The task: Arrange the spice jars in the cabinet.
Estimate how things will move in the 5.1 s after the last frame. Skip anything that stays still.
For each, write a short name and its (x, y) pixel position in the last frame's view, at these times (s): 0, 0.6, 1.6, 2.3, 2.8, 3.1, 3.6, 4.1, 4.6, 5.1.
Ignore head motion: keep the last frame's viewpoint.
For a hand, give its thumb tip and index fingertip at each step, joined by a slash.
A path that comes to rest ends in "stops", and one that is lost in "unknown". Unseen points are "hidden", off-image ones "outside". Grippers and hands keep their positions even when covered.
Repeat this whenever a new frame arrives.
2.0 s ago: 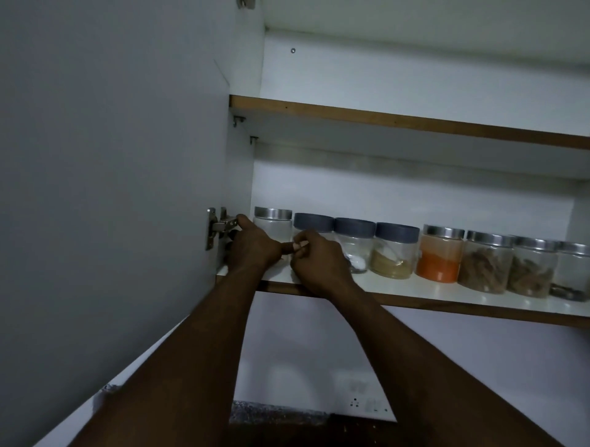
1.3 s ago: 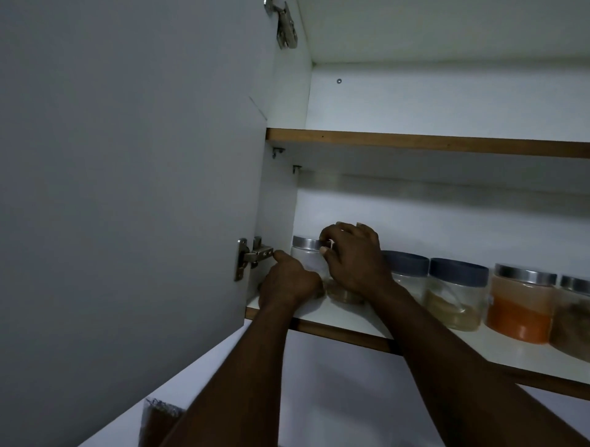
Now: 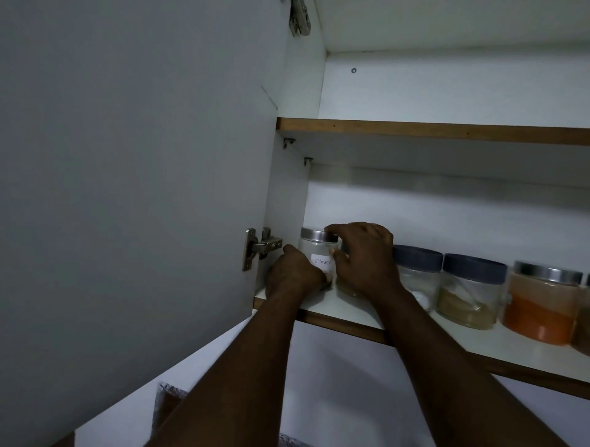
grey-lidded black pepper jar: (415, 278) (415, 278) (415, 278) (415, 278) (415, 278) (415, 278) (420, 279) (430, 284) (418, 281) (420, 280)
left hand: (330, 279)/(297, 256) (327, 281)/(304, 259) (330, 281)/(298, 245) (331, 285)/(312, 271) (364, 296)/(328, 293) (356, 292)/(325, 290) (426, 305)/(402, 303) (433, 312)/(395, 300) (425, 304)/(394, 301) (419, 303)/(392, 302)
right hand: (334, 252)/(328, 229) (340, 249)/(354, 241) (357, 251)/(355, 238) (346, 246)/(370, 247) (353, 251)/(369, 248) (372, 237)/(385, 236) (408, 267)/(421, 253) (432, 268)/(431, 253) (420, 266)/(417, 256) (424, 257)/(422, 237)

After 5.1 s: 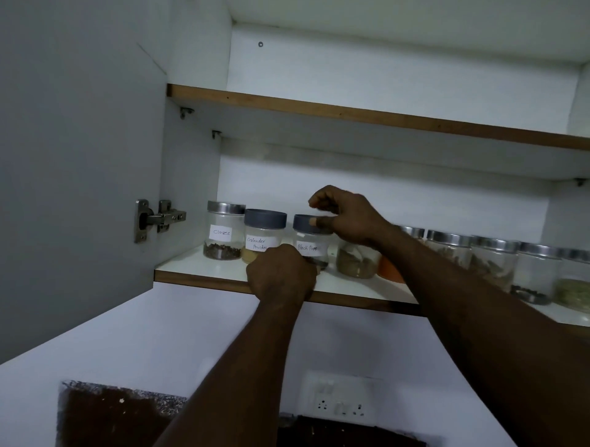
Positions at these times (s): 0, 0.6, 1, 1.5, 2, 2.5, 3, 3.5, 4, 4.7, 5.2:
steel-lidded cinnamon jar: (447, 253) (447, 253) (447, 253) (447, 253) (447, 253) (447, 253) (447, 253) (447, 253) (447, 253) (447, 253) (459, 263)
left hand: (312, 261)/(291, 263) (342, 272)/(325, 269) (344, 269)/(325, 272) (349, 271)/(326, 272) (347, 269)/(326, 270) (342, 273)/(331, 274) (392, 280)/(378, 275) (391, 277)/(377, 275) (393, 281)/(373, 274) (388, 279)/(371, 275) (454, 291)/(429, 293)
right hand: (314, 222)/(313, 205) (341, 241)/(361, 227) (350, 232)/(365, 228) (355, 239)/(360, 223) (345, 237)/(347, 226) (397, 231)/(410, 219) (380, 226)/(402, 218) (397, 226)/(412, 224) (388, 234)/(393, 222) (397, 230)/(400, 214) (446, 241)/(472, 239)

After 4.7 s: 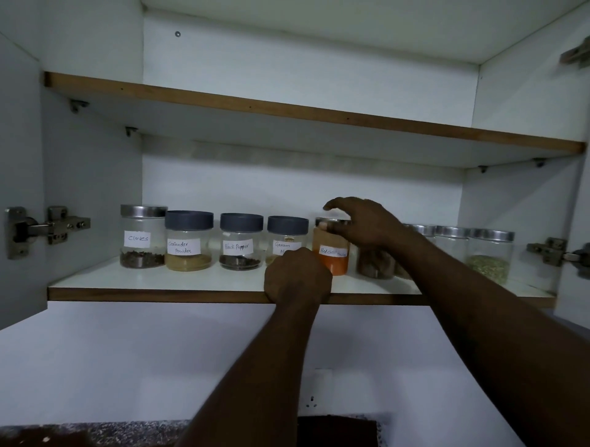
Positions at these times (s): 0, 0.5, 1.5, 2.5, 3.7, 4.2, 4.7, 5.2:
steel-lidded cinnamon jar: (376, 254) (385, 250) (390, 251) (372, 248) stops
steel-lidded cinnamon jar: (413, 251) (413, 251) hidden hidden (380, 237) (388, 248) (415, 260) (418, 247)
left hand: (318, 271)/(303, 269) (376, 276)/(356, 281) (379, 271)/(354, 275) (369, 267)/(353, 268) (373, 268)/(351, 271) (365, 262)/(342, 258) (360, 261)/(338, 257) (360, 261)/(343, 261)
right hand: (322, 223)/(327, 207) (367, 230)/(392, 226) (380, 230)/(374, 219) (372, 246)/(382, 230) (368, 236)/(353, 234) (377, 252)/(378, 228) (396, 260)/(397, 239) (403, 242)/(420, 217)

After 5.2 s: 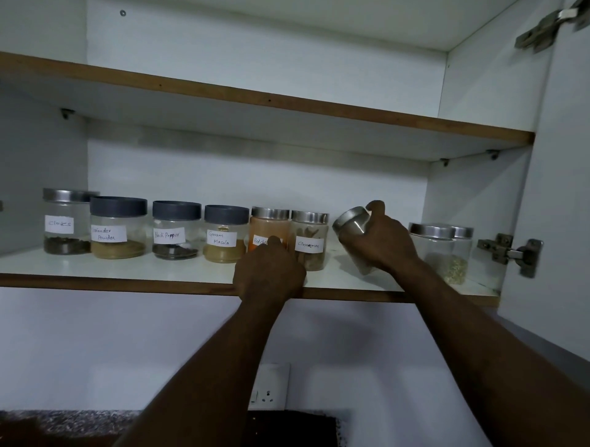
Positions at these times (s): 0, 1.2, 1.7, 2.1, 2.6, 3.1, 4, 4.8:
steel-lidded cinnamon jar: (359, 240) (346, 246) (353, 247) (350, 245) stops
steel-lidded black pepper jar: (429, 252) (429, 252) (429, 252) (429, 252) (429, 252) (431, 257) (403, 252) (395, 250)
left hand: (296, 253)/(279, 253) (346, 267)/(328, 273) (364, 265)/(333, 265) (351, 260)/(331, 264) (341, 260)/(327, 260) (372, 270)/(366, 269) (410, 272)/(383, 266) (416, 271)/(380, 263)
right hand: (340, 234)/(364, 209) (365, 230)/(358, 214) (367, 227)/(362, 217) (360, 226)/(360, 209) (346, 235)/(363, 204) (440, 245)/(440, 222) (389, 228)/(402, 223) (392, 228)/(391, 222)

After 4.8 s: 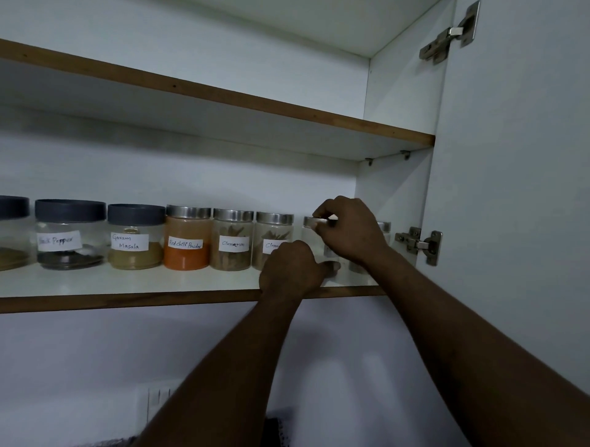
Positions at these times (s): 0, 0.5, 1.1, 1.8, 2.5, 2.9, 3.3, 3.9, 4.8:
steel-lidded fennel jar: (371, 249) (371, 249) (371, 249) (372, 249) (372, 248) (371, 248) (372, 248) (361, 241) (359, 241)
left hand: (339, 265)/(308, 259) (331, 266)/(304, 262) (325, 263)/(302, 260) (330, 264)/(313, 265) (375, 287)/(370, 280) (373, 294)/(364, 270) stops
right hand: (316, 224)/(315, 218) (311, 227)/(314, 212) (367, 217)/(365, 201) (352, 245)/(369, 221) (353, 237)/(365, 219) (359, 230)/(367, 221) (355, 230)/(369, 212) (355, 237)/(359, 217) (344, 230)/(358, 216)

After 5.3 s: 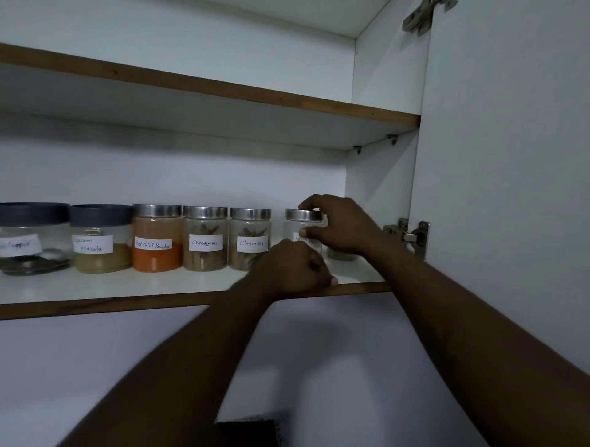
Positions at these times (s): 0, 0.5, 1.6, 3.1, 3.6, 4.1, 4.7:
steel-lidded cinnamon jar: (250, 239) (250, 239) (246, 236) (266, 233) stops
steel-lidded black pepper jar: (302, 236) (306, 235) (300, 232) (293, 232) (286, 234) stops
left hand: (336, 278)/(328, 276) (307, 277)/(300, 273) (236, 258)/(229, 272) (263, 263)/(256, 261) stops
right hand: (302, 233)/(302, 209) (306, 231)/(304, 205) (237, 243)/(246, 204) (302, 238)/(306, 204) (271, 222)/(278, 197) (264, 228)/(267, 207) (289, 200)/(299, 181)

